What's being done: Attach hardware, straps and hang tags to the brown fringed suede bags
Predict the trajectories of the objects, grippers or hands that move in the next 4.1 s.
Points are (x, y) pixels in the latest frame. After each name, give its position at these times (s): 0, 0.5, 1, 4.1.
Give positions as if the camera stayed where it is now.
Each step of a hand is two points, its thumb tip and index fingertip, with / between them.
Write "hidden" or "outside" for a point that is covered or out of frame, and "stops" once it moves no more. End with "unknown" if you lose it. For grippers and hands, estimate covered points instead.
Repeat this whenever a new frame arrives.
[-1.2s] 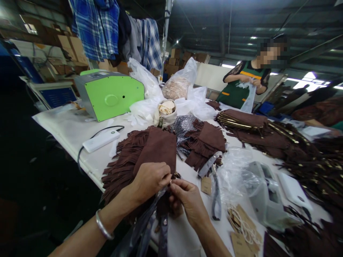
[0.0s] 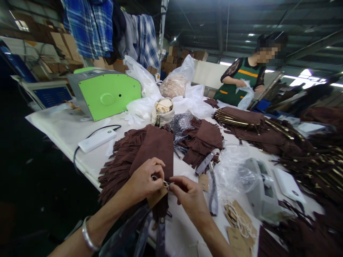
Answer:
kraft paper hang tag with string: (157, 197) (155, 190) (154, 190) hidden
left hand: (159, 180)/(162, 183) (158, 174)/(160, 179) (157, 168)/(155, 177) (160, 167)/(163, 161)
right hand: (169, 185)/(168, 182) (167, 185)/(165, 183) (164, 186)/(159, 186) unknown

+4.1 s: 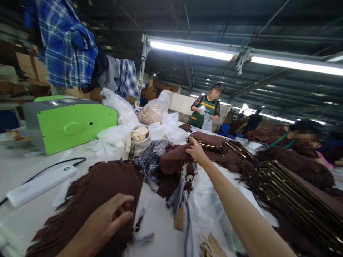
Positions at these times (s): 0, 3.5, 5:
brown fringed suede bag: (99, 198) (99, 198) (113, 198)
left hand: (129, 209)/(133, 201) (171, 157)/(173, 149) (105, 237)/(120, 233)

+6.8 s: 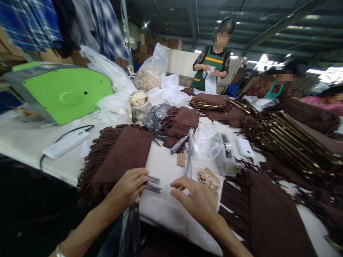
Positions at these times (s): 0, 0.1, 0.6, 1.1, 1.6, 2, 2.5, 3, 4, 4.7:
left hand: (142, 183)/(149, 181) (139, 184)/(146, 177) (138, 184)/(142, 181) (160, 196)/(164, 193) (181, 199)/(183, 202) (174, 202)/(172, 205) (142, 209)/(147, 209) (134, 207)/(133, 229) (139, 200)/(130, 190) (128, 198)/(130, 194)
right hand: (173, 192)/(171, 189) (152, 198)/(152, 191) (144, 188)/(142, 183) unknown

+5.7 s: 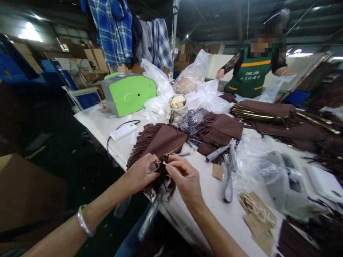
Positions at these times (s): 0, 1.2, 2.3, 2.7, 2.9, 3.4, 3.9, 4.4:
brown fringed suede bag: (159, 146) (147, 144) (148, 144) (149, 144) (150, 144) (154, 146) (151, 145) (151, 145)
kraft paper hang tag with string: hidden (167, 170) (168, 177) (170, 188) (171, 194) (174, 195) (163, 182) (166, 190)
left hand: (159, 172)/(159, 167) (157, 167)/(155, 162) (157, 164)/(156, 168) (158, 161)/(158, 166) (157, 156)/(157, 164) (160, 174)/(161, 179) (157, 167)/(157, 174) (148, 162)/(145, 175)
right hand: (170, 167)/(167, 168) (159, 163)/(156, 165) (161, 168)/(159, 171) (166, 174)/(166, 176) (177, 184)/(174, 179) (178, 184)/(176, 187) (175, 174)/(177, 181) (168, 184)/(175, 181)

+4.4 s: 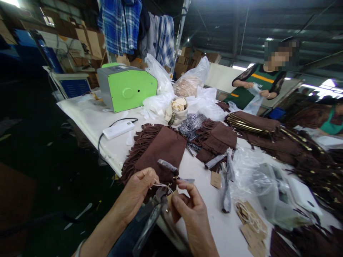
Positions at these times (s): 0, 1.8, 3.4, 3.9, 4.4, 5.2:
left hand: (155, 170)/(150, 185) (172, 213)/(176, 212) unknown
right hand: (175, 195)/(179, 190) (183, 165)/(183, 163) (338, 223)/(326, 220) (301, 200)/(299, 204) (311, 240)/(314, 243) (174, 174)/(173, 186)

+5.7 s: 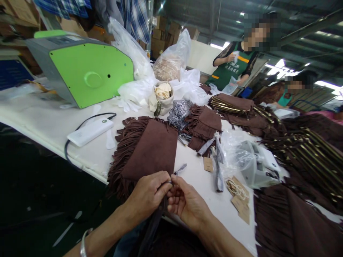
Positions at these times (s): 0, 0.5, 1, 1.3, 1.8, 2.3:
brown fringed suede bag: (147, 150) (150, 149) (156, 149) (156, 149) (153, 151) (150, 151)
left hand: (169, 184)/(167, 192) (170, 178)/(164, 187) (167, 180)/(163, 184) (169, 184)/(160, 187) (164, 188)/(157, 196) (157, 192)/(154, 202)
right hand: (173, 175)/(170, 187) (172, 190)/(168, 191) (166, 196)/(170, 193) (164, 185)/(167, 193) (157, 185)/(162, 195) (163, 175)/(158, 174)

